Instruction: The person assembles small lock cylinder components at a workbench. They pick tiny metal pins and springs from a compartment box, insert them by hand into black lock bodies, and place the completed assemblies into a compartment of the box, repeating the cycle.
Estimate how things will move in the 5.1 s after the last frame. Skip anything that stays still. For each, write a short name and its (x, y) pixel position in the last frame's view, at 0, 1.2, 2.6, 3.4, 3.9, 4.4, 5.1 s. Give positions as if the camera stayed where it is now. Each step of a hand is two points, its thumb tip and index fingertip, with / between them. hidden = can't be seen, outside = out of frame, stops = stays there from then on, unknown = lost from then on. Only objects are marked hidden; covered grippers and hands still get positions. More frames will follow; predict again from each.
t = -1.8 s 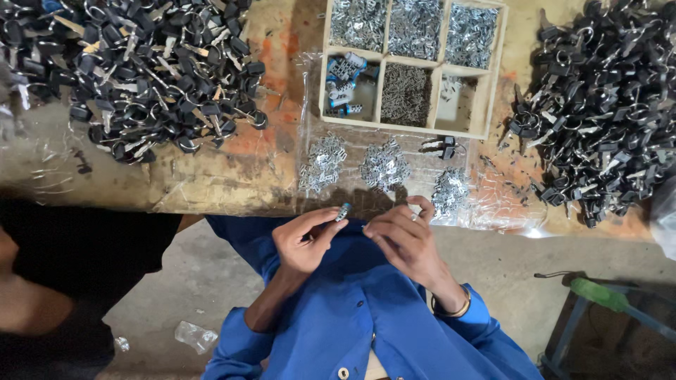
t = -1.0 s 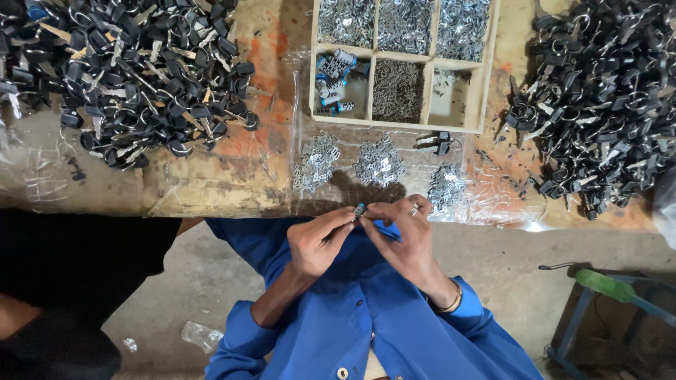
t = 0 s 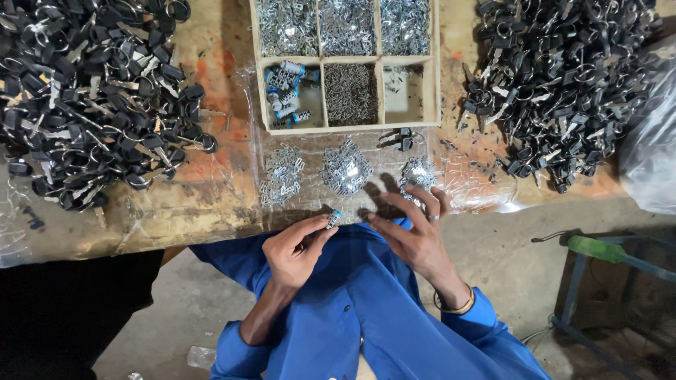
silver lock cylinder with blue end: (334, 218) (337, 227) (344, 235) hidden hidden hidden hidden
black-headed keys on a ring: (399, 138) (399, 138) (384, 233) hidden hidden hidden hidden
left hand: (332, 231)/(323, 220) (331, 237)/(332, 227) (347, 241)/(337, 230) (351, 255)/(340, 234) (304, 134)/(301, 114) (316, 122)/(303, 116) (347, 115)/(337, 99)
right hand: (371, 227)/(371, 215) (339, 242)/(341, 224) (362, 240)/(357, 230) (525, 136)/(556, 114) (511, 149)/(524, 136) (516, 148)/(522, 140) (494, 146)/(513, 134)

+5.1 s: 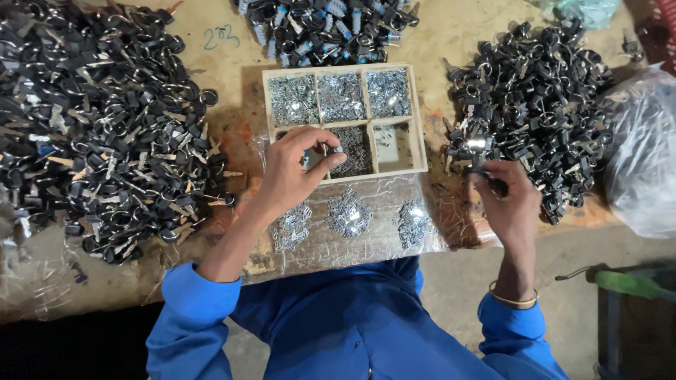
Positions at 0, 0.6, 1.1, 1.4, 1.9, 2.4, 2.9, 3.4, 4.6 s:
black-headed keys on a ring: (488, 179) (395, 193) (388, 190) stops
left hand: (342, 157)/(333, 145) (341, 161)/(332, 146) (342, 160)/(333, 147) (340, 165)/(340, 150) (327, 149)/(329, 131) (331, 149)/(330, 130) (330, 149)/(327, 131) (329, 149)/(326, 137) (331, 155)/(325, 142)
right hand: (475, 176)/(490, 164) (398, 206)/(397, 186) (400, 206)/(385, 187) (389, 176)/(383, 165) (352, 143)/(349, 133) (352, 134)/(347, 129) (344, 141)/(336, 133) (343, 141)/(340, 133) (346, 145)/(346, 135)

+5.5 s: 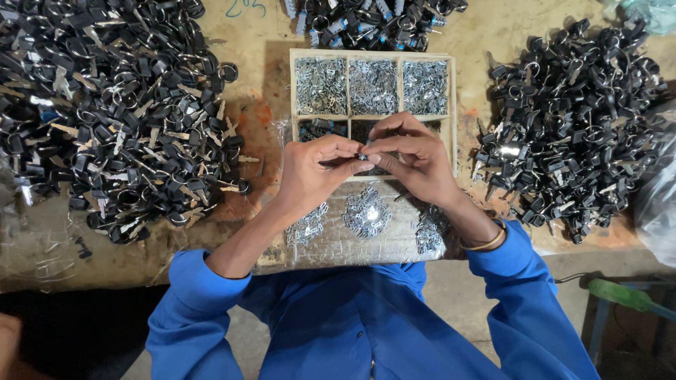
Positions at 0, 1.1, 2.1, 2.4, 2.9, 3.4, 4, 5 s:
silver lock cylinder with blue end: (362, 156) (364, 153) (370, 152) (369, 152) (367, 154) (367, 151) (368, 150) (346, 266)
left hand: (363, 162)/(360, 148) (361, 158)/(359, 149) (359, 159)/(356, 152) (360, 160)/(358, 153) (358, 160)/(356, 152) (358, 159)/(354, 149) (359, 159)/(355, 150) (342, 277)/(336, 266)
right hand: (372, 160)/(367, 151) (374, 154)/(369, 144) (378, 143)/(374, 142) (378, 143)/(373, 142) (372, 148)/(371, 144) (380, 158)/(368, 141) (410, 164)/(410, 154) (408, 294)/(392, 282)

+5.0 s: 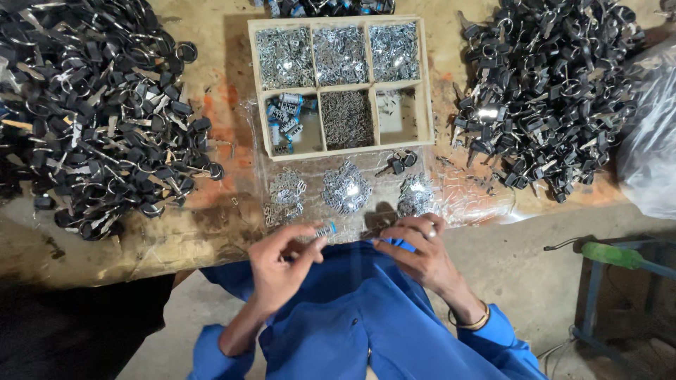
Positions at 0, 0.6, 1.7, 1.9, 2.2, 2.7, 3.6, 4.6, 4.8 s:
silver lock cylinder with blue end: (324, 230) (334, 238) (317, 241) (330, 237) (331, 237) (322, 237) (324, 237) (289, 241) (298, 241)
left hand: (321, 241)/(314, 230) (330, 250)/(326, 240) (314, 254)/(308, 244) (329, 250)/(321, 239) (329, 249)/(323, 239) (320, 250)/(312, 241) (322, 249)/(314, 239) (290, 254)/(280, 244) (298, 253)/(289, 244)
right hand: (390, 255)/(373, 243) (348, 244)/(360, 218) (347, 247)/(336, 233) (354, 231)/(352, 226) (343, 242)/(352, 225) (339, 247)/(338, 224) (336, 244)/(332, 237) (311, 245)/(299, 224) (329, 253)/(319, 245)

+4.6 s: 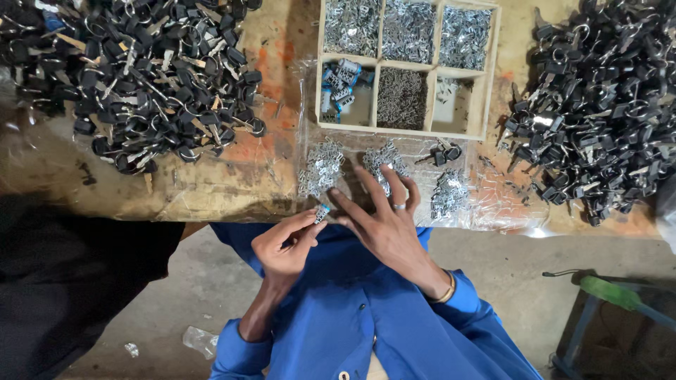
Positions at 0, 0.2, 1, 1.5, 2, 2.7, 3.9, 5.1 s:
silver lock cylinder with blue end: (321, 213) (330, 215) (367, 218) (377, 227) (370, 225) (367, 220) (352, 218) (363, 226)
left hand: (320, 227)/(312, 215) (327, 227)/(320, 216) (360, 229)/(358, 220) (370, 237)/(365, 228) (365, 238)/(359, 224) (359, 231)/(357, 220) (347, 229)/(341, 218) (353, 236)/(351, 230)
right hand: (345, 221)/(338, 197) (360, 233)/(353, 222) (376, 229)/(380, 219) (423, 223)/(436, 210) (411, 241)/(421, 221) (380, 233)/(381, 220) (370, 232)/(378, 200) (364, 240)/(368, 216)

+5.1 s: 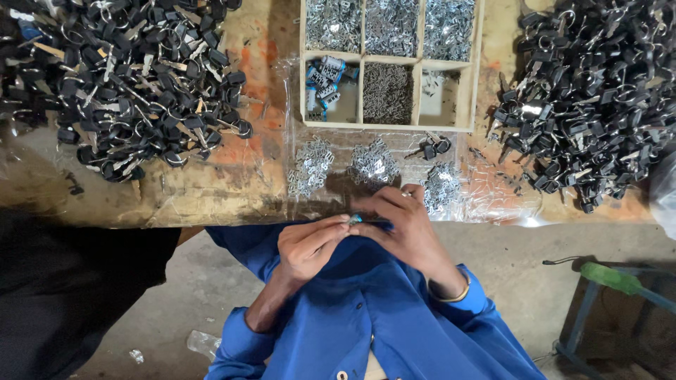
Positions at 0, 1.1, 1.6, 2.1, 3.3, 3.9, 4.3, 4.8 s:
silver lock cylinder with blue end: (354, 220) (363, 214) (369, 227) hidden hidden hidden hidden hidden
black-headed keys on a ring: (431, 148) (407, 209) (405, 227) hidden hidden hidden hidden hidden
black-headed keys on a ring: hidden hidden hidden hidden (473, 167) (442, 148) (439, 142) (436, 135)
left hand: (345, 230)/(343, 224) (361, 218)/(360, 205) (368, 232)/(364, 224) (381, 247)/(376, 228) (339, 104)/(330, 96) (333, 108)/(338, 94) (336, 93)/(341, 80) (377, 92)/(380, 71)
right hand: (355, 234)/(358, 210) (400, 221)/(400, 203) (383, 234)/(381, 223) (636, 150)/(649, 168) (470, 166)/(485, 155) (420, 145)/(425, 134) (377, 109)/(378, 97) (403, 81)/(401, 73)

